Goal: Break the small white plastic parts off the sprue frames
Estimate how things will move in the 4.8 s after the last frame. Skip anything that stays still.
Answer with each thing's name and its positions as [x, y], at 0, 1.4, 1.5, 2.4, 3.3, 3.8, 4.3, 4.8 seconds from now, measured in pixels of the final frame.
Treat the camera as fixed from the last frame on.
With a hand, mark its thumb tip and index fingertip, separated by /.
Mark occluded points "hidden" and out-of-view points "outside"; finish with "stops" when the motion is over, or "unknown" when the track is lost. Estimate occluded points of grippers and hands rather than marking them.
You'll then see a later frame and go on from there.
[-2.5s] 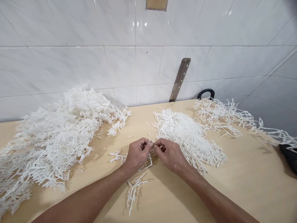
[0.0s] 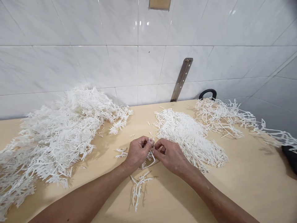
white branched plastic sprue frame: [144, 167] [144, 168] [144, 168] [145, 167] [146, 167] [146, 165] [149, 160] [151, 159]
left hand: [154, 142]/[153, 146] [155, 143]/[155, 146] [154, 143]/[155, 146] [153, 143]/[152, 147] [153, 139]/[153, 146] [149, 136]/[153, 142] [145, 132]/[148, 136] [154, 139]/[151, 146]
right hand: [154, 149]/[156, 152] [159, 148]/[157, 150] [159, 148]/[157, 150] [159, 148]/[157, 150] [178, 130]/[179, 131] [154, 149]/[154, 156] [155, 144]/[156, 148] [156, 142]/[156, 144]

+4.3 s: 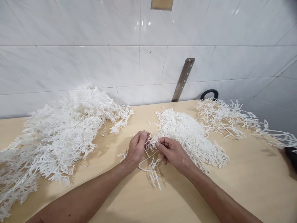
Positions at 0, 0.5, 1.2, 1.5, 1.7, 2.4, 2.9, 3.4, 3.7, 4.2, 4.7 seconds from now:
left hand: [146, 131]/[149, 135] [155, 139]/[152, 145] [161, 144]/[156, 147] [159, 141]/[153, 146] [159, 143]/[154, 146] [158, 139]/[153, 149] [159, 142]/[154, 148] [158, 140]/[151, 148] [159, 142]/[152, 147] stops
right hand: [156, 143]/[157, 148] [157, 142]/[157, 144] [158, 140]/[159, 144] [163, 136]/[162, 142] [160, 138]/[158, 145] [159, 142]/[160, 144] [160, 143]/[159, 145] [159, 144]/[158, 144] [159, 144]/[159, 145] [158, 145]/[159, 145] [160, 143]/[159, 144]

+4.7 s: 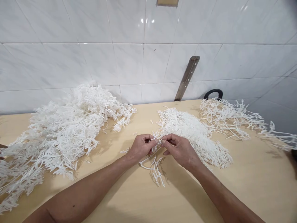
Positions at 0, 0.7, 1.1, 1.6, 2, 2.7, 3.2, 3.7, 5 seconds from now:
left hand: [162, 140]/[156, 145] [161, 146]/[156, 151] [162, 144]/[154, 149] [162, 140]/[155, 146] [161, 138]/[154, 146] [162, 141]/[155, 146] [160, 139]/[154, 146] stops
right hand: [163, 141]/[161, 142] [165, 145]/[161, 146] [178, 134]/[177, 135] [168, 139]/[165, 139] [164, 142]/[161, 143] [164, 142]/[162, 144] [181, 130]/[182, 131] [160, 142]/[159, 145] [161, 144]/[160, 148]

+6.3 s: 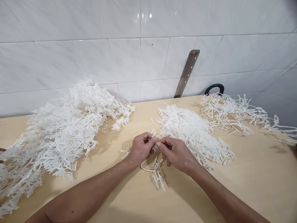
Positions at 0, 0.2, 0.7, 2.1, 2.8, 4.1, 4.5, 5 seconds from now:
right hand: [157, 144]/[158, 150] [156, 145]/[158, 150] [158, 143]/[159, 147] [162, 141]/[161, 144] [168, 135]/[167, 137] [160, 143]/[159, 148] stops

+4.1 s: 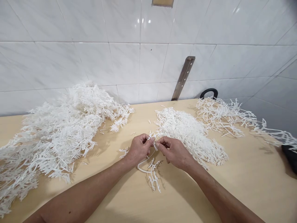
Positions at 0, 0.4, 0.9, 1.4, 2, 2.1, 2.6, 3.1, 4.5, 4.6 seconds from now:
pile of small white plastic parts: [188, 134] [188, 134] [188, 134] [188, 134] [188, 134] [188, 134] [188, 134] [188, 134] [182, 134] [181, 134]
left hand: [156, 137]/[151, 145] [157, 139]/[151, 146] [154, 138]/[149, 146] [153, 135]/[150, 142] [155, 136]/[149, 144] [154, 136]/[149, 144] [152, 136]/[148, 143] [149, 132]/[147, 140] [159, 151]/[165, 150] [159, 151]/[165, 152]
right hand: [158, 144]/[157, 149] [158, 145]/[157, 149] [157, 144]/[157, 148] [167, 136]/[166, 137] [157, 144]/[156, 147] [157, 144]/[156, 148] [166, 137]/[166, 140] [151, 148]/[151, 153] [193, 121]/[193, 120] [190, 122]/[189, 121]

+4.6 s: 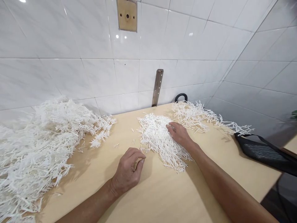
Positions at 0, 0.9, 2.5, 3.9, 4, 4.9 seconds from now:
pile of small white plastic parts: [161, 139] [157, 144] [159, 144] [155, 144] [142, 134] [142, 134]
pile of bare white sprue frames: [198, 116] [198, 116] [208, 107] [201, 116] stops
left hand: [141, 160]/[146, 160] [142, 160]/[147, 160] [141, 158]/[145, 159] [140, 159]/[145, 159] [139, 158]/[144, 159] [104, 136]/[105, 131]
right hand: [168, 126]/[167, 125] [170, 128]/[170, 131] [203, 106]/[208, 103] [173, 127]/[169, 123] [181, 127]/[175, 124] [141, 142]/[139, 134]

